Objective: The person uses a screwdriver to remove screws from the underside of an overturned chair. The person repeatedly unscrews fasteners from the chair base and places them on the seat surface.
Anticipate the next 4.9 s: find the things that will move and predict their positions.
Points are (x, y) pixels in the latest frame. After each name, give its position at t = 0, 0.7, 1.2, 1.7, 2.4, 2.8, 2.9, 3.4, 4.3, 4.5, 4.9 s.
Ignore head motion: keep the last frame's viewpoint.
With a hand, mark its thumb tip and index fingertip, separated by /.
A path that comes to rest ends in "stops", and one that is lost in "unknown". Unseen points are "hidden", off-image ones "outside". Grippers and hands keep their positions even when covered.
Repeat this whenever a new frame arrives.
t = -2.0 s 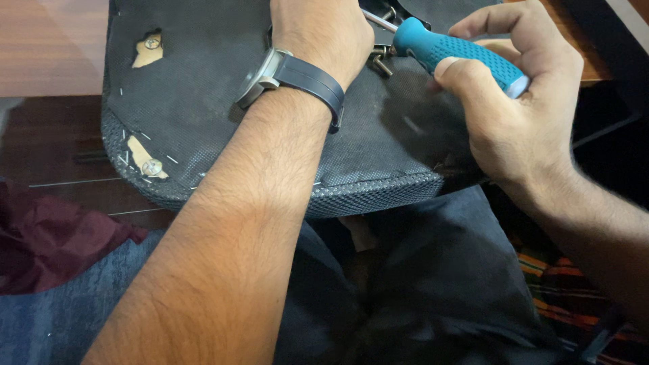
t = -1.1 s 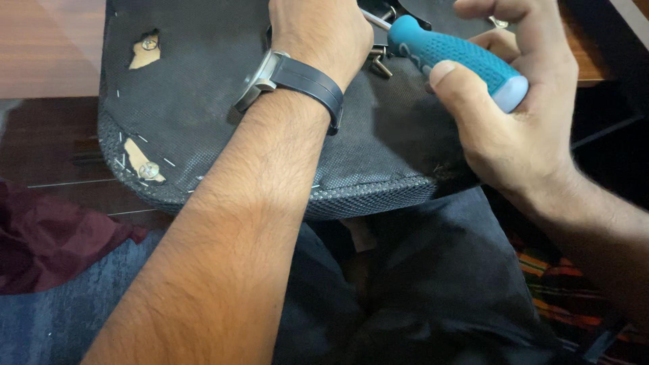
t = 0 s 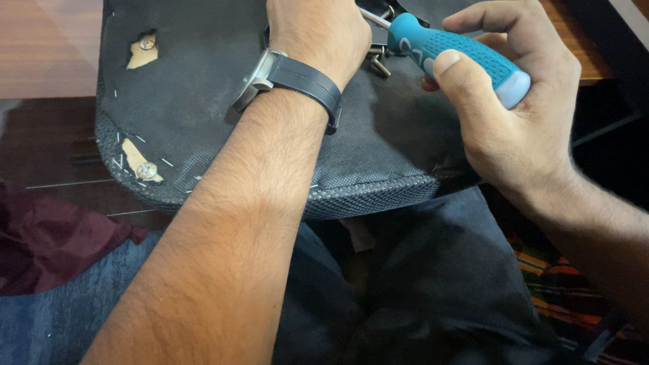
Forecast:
teal and grey screwdriver: (443, 48) (442, 46) (443, 45) (432, 38) (442, 27) (449, 15) (452, 13) stops
right hand: (454, 59)/(457, 26) (457, 59)/(456, 33) (453, 58)/(459, 31) (461, 66)/(475, 34) (477, 62)/(494, 19) (489, 52)/(508, 1) (488, 44)/outside (494, 38)/outside (490, 26)/outside stops

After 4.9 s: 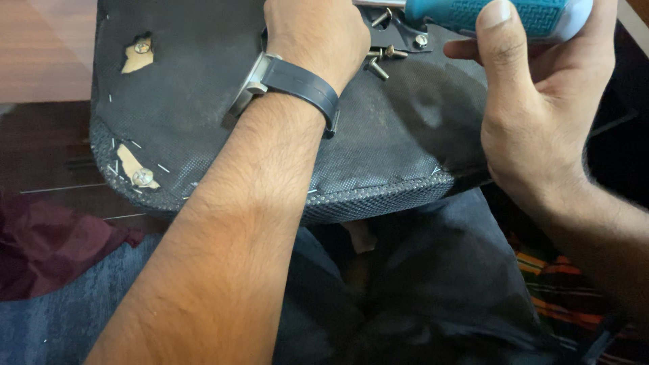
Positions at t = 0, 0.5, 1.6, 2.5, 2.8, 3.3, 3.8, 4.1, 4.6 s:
teal and grey screwdriver: (460, 10) (465, 10) (462, 14) (439, 38) (434, 47) (433, 44) (436, 41) (435, 39) (436, 46)
right hand: (494, 28)/outside (499, 26)/outside (484, 28)/(511, 1) (440, 48)/(467, 23) (419, 66)/(450, 31) (443, 75)/(452, 42) (467, 48)/(462, 43) (467, 51)/(456, 40) (459, 73)/(455, 48)

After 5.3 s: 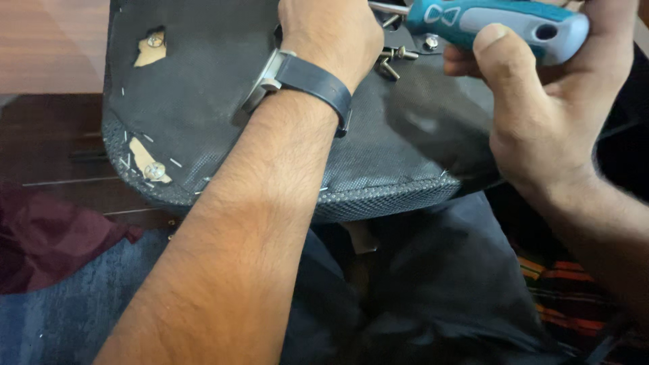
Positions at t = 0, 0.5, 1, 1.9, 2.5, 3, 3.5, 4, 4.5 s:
teal and grey screwdriver: (469, 21) (461, 33) (462, 34) (457, 36) (450, 34) (450, 42) (462, 48) (450, 54) (464, 48)
right hand: (502, 64)/(516, 32) (474, 68)/(493, 35) (464, 67)/(485, 35) (461, 60)/(473, 22) (445, 73)/(476, 22) (447, 82)/(470, 34) (453, 69)/(472, 26) (455, 84)/(462, 35) (471, 66)/(472, 29)

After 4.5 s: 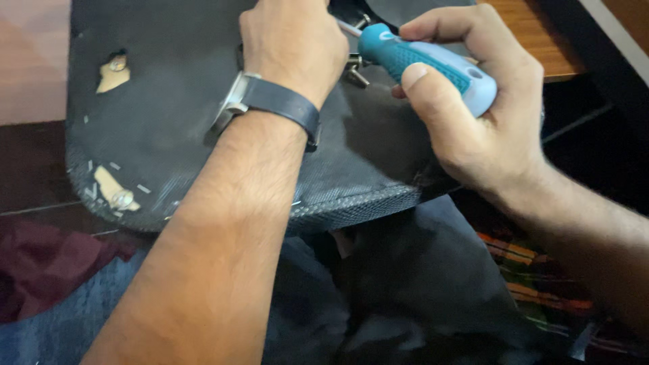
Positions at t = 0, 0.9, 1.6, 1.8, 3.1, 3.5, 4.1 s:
teal and grey screwdriver: (411, 59) (398, 70) (393, 61) (407, 45) (424, 51) (418, 53) (438, 78)
left hand: (323, 15)/(322, 13) (328, 24)/(325, 8) (322, 13)/(327, 1) (321, 10)/(326, 2) (348, 34)/(338, 25) (348, 36)/(343, 21) (378, 41)/(353, 21)
right hand: (419, 76)/(417, 40) (393, 104)/(413, 45) (393, 105)/(410, 52) (427, 57)/(432, 30) (350, 58)/(345, 26) (341, 72)/(331, 12) (364, 82)/(374, 31)

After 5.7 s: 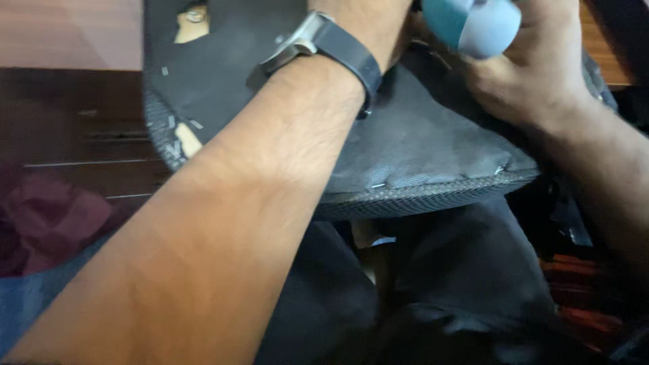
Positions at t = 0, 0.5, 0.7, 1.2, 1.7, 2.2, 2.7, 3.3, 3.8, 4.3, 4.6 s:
teal and grey screwdriver: (461, 18) outside outside outside outside outside outside outside outside outside outside
right hand: (437, 40)/(448, 22) (423, 17)/(429, 9) (417, 12)/outside outside outside outside outside outside outside outside (396, 20)/outside

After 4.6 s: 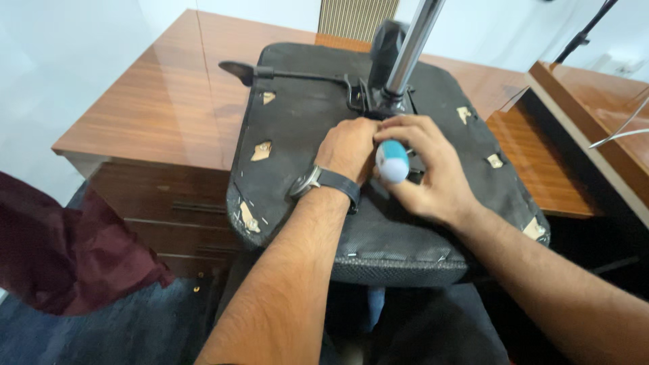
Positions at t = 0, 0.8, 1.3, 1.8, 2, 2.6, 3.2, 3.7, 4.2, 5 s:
teal and grey screwdriver: (391, 159) (410, 161) (399, 152) (405, 154) (410, 155) (404, 161) (396, 161) (413, 158) (417, 149) (415, 156)
right hand: (381, 169)/(383, 135) (378, 167)/(394, 139) (383, 166)/(397, 131) (384, 166)/(408, 131) (387, 169)/(402, 132) (395, 166)/(389, 135) (388, 169)/(393, 133) (388, 169)/(400, 139) (389, 164)/(405, 128) (386, 167)/(418, 132)

